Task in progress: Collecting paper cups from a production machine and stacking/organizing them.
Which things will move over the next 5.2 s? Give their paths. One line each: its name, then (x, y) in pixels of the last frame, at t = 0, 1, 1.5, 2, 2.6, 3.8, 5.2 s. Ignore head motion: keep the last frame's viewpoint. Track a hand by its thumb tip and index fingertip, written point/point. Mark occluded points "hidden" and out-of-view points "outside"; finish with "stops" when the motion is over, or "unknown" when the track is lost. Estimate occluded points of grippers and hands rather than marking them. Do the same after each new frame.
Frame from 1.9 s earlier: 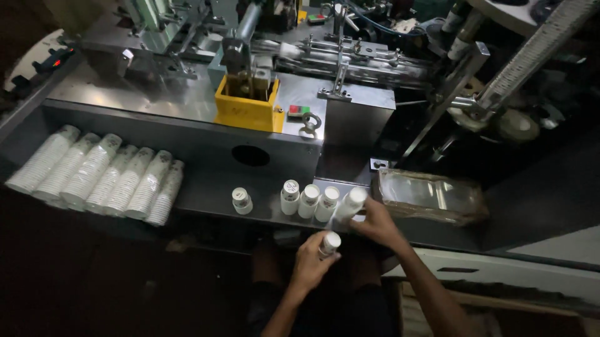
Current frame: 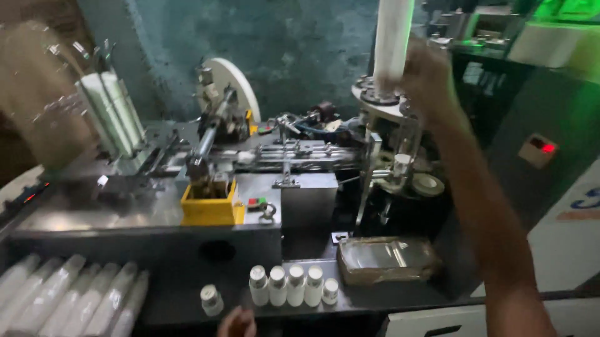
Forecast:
stack of white paper cups: (392, 45) (360, 295) (343, 269) (349, 264) (375, 281) (355, 281) (355, 281)
stack of white paper cups: hidden hidden (338, 328) (345, 316) (347, 322) (374, 302) (373, 288)
left hand: (243, 321)/(236, 301) outside/(341, 324) outside/(340, 324) (362, 336)/(346, 313) (363, 335)/(349, 319) outside/(357, 304) outside/(380, 321)
right hand: (379, 78)/(387, 61) (349, 324)/(349, 298) (342, 293)/(344, 269) (346, 288)/(347, 271) (366, 307)/(365, 288) (370, 331)/(367, 310) (379, 302)/(382, 276)

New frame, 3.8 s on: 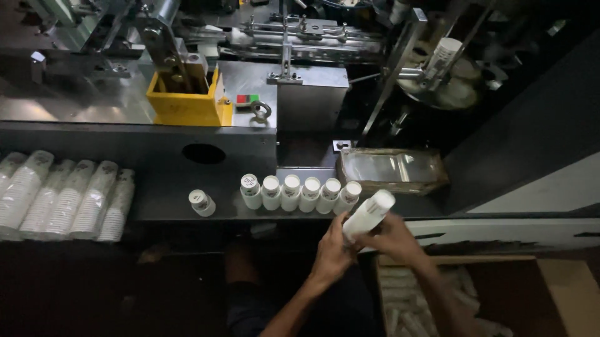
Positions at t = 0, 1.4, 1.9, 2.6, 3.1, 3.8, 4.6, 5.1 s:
stack of white paper cups: (367, 215) (367, 200) (393, 199) (381, 198) (368, 195) stops
short stack of paper cups: hidden (364, 237) (364, 242) (337, 239) (245, 117) (242, 103) stops
clear plastic sleeve: hidden hidden hidden hidden (397, 166) (358, 196) (352, 241) (374, 206)
left hand: (355, 243)/(346, 212) (370, 249)/(366, 226) (370, 255)/(368, 231) (347, 245)/(337, 221) (255, 125)/(236, 96) (362, 206)/(345, 187) (354, 233)/(343, 238) (361, 193)/(359, 192)
right hand: (357, 238)/(355, 218) (369, 212)/(376, 185) (380, 206)/(393, 188) (372, 206)/(381, 187) (393, 180)/(394, 165) (379, 205)/(378, 194) (347, 270)/(340, 263) (391, 179)/(380, 180)

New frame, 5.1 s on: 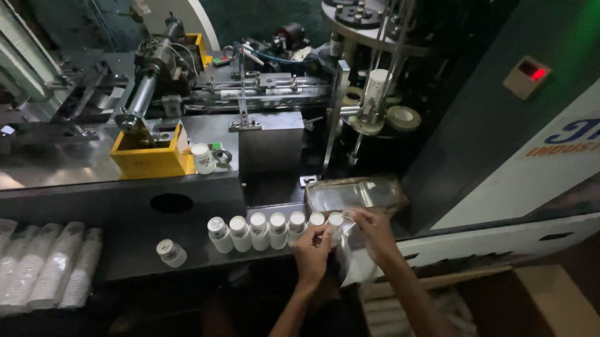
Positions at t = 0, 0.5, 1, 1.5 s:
stack of white paper cups: (335, 227) (341, 272) (333, 307) hidden
clear plastic sleeve: (343, 242) (339, 269) (332, 298) hidden
left hand: (328, 230)/(327, 230) (319, 255)/(319, 255) (330, 283)/(326, 288) (322, 285)/(320, 280)
right hand: (356, 215)/(347, 216) (337, 243)/(337, 243) (332, 280)/(325, 282) (359, 301)/(351, 279)

